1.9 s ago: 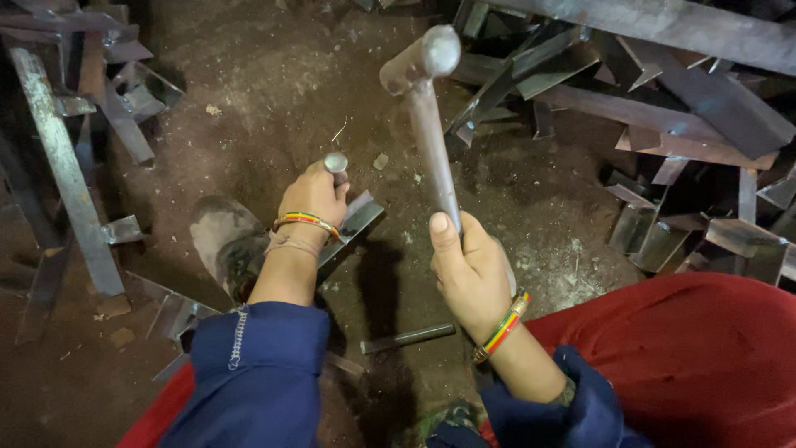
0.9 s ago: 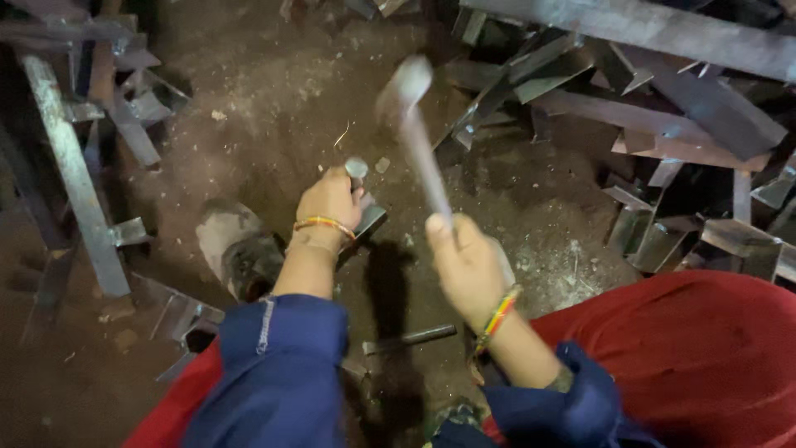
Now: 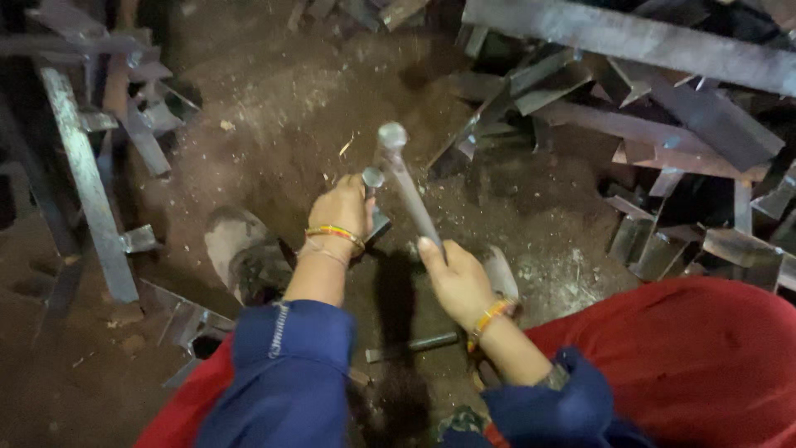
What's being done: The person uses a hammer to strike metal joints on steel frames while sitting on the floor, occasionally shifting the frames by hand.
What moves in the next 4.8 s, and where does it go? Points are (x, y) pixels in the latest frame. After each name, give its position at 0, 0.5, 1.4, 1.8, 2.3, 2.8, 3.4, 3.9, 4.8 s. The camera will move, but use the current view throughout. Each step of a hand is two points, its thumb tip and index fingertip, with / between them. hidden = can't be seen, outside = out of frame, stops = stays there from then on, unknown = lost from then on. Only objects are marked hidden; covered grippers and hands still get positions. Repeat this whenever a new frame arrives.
steel hammer: (409, 195) (409, 199) (495, 129) (499, 126) (488, 134) (528, 128) (491, 126) (496, 128) (519, 127)
round-headed steel chisel: (371, 188) (362, 184) (355, 177) (355, 182) (366, 180) (368, 177) (359, 176) (356, 183) (360, 176)
right hand: (420, 235)/(432, 256) (427, 247)/(425, 270) (493, 211)/(478, 244) (489, 219)/(476, 248) (482, 219)/(469, 245) (500, 235)/(481, 251) (488, 208)/(478, 241) (491, 215)/(476, 248) (502, 222)/(483, 247)

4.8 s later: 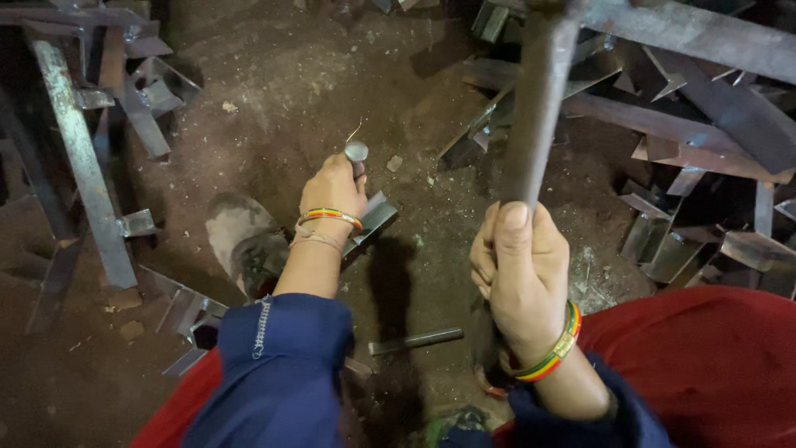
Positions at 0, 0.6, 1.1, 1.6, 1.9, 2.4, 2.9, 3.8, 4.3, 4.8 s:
steel hammer: (535, 112) (522, 101) (479, 117) (442, 151) (432, 145) (478, 119) (489, 121) (437, 194) (414, 203) (435, 217)
round-headed steel chisel: (357, 162) (344, 165) (359, 163) (353, 163) (339, 174) (351, 175) (356, 192) (342, 194) stops
left hand: (362, 179)/(353, 170) (354, 179)/(345, 172) (364, 177)/(354, 167) (358, 178)/(348, 170) (349, 187)/(338, 181) (359, 189)/(343, 180) (364, 200)/(354, 182) (352, 195)/(341, 182) (353, 196)/(341, 184) (354, 201)/(348, 193)
right hand: (514, 216)/(491, 242) (509, 201)/(487, 234) (480, 207)/(468, 243) (439, 227)/(446, 242) (443, 225)/(443, 254) (481, 202)/(471, 239) (488, 201)/(475, 237) (446, 251)/(452, 269) (426, 264)/(429, 287) (450, 275)/(438, 263)

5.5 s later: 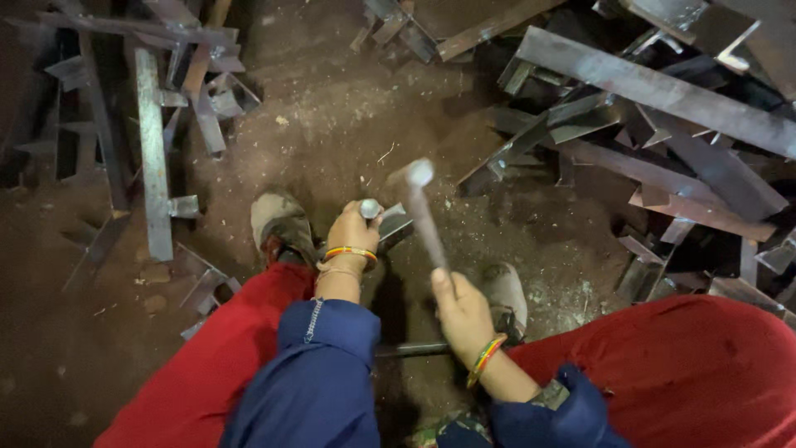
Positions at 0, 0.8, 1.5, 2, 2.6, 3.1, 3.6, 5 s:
steel hammer: (427, 230) (437, 230) (487, 201) (417, 227) (474, 181) (479, 190) (486, 179) (490, 165)
round-headed steel chisel: (369, 215) (378, 217) (377, 220) (361, 229) (366, 162) (377, 174) (376, 184) (382, 188)
left hand: (379, 220)/(373, 211) (385, 222)/(378, 213) (386, 222)/(374, 207) (371, 220)/(364, 209) (379, 173)/(357, 165) (384, 189)/(364, 179) (383, 200)/(365, 188) (388, 199)/(369, 186)
right hand: (435, 278)/(439, 304) (444, 280)/(453, 299) (490, 251)/(474, 281) (425, 256)/(433, 277) (476, 239)/(461, 269) (477, 244)/(461, 274) (480, 245)/(466, 277) (482, 236)/(469, 268)

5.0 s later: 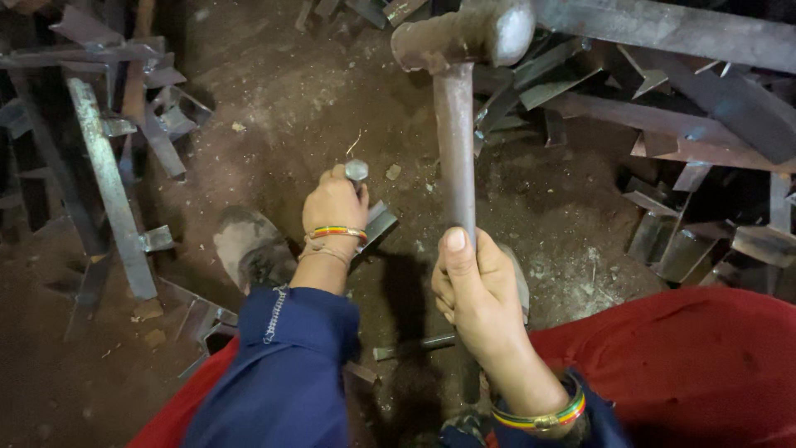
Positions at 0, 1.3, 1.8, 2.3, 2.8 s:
steel hammer: (455, 147) (421, 171) (444, 149) (407, 175) (441, 208)
round-headed steel chisel: (357, 179) (358, 185) (350, 172) (354, 184) (283, 258)
left hand: (365, 190)/(343, 179) (371, 196)/(350, 182) (362, 186)/(340, 173) (364, 191)/(341, 174) (313, 239)/(305, 244)
right hand: (457, 231)/(450, 266) (435, 240)/(431, 267) (454, 233)/(448, 263) (429, 229)/(426, 250) (431, 220)/(433, 240)

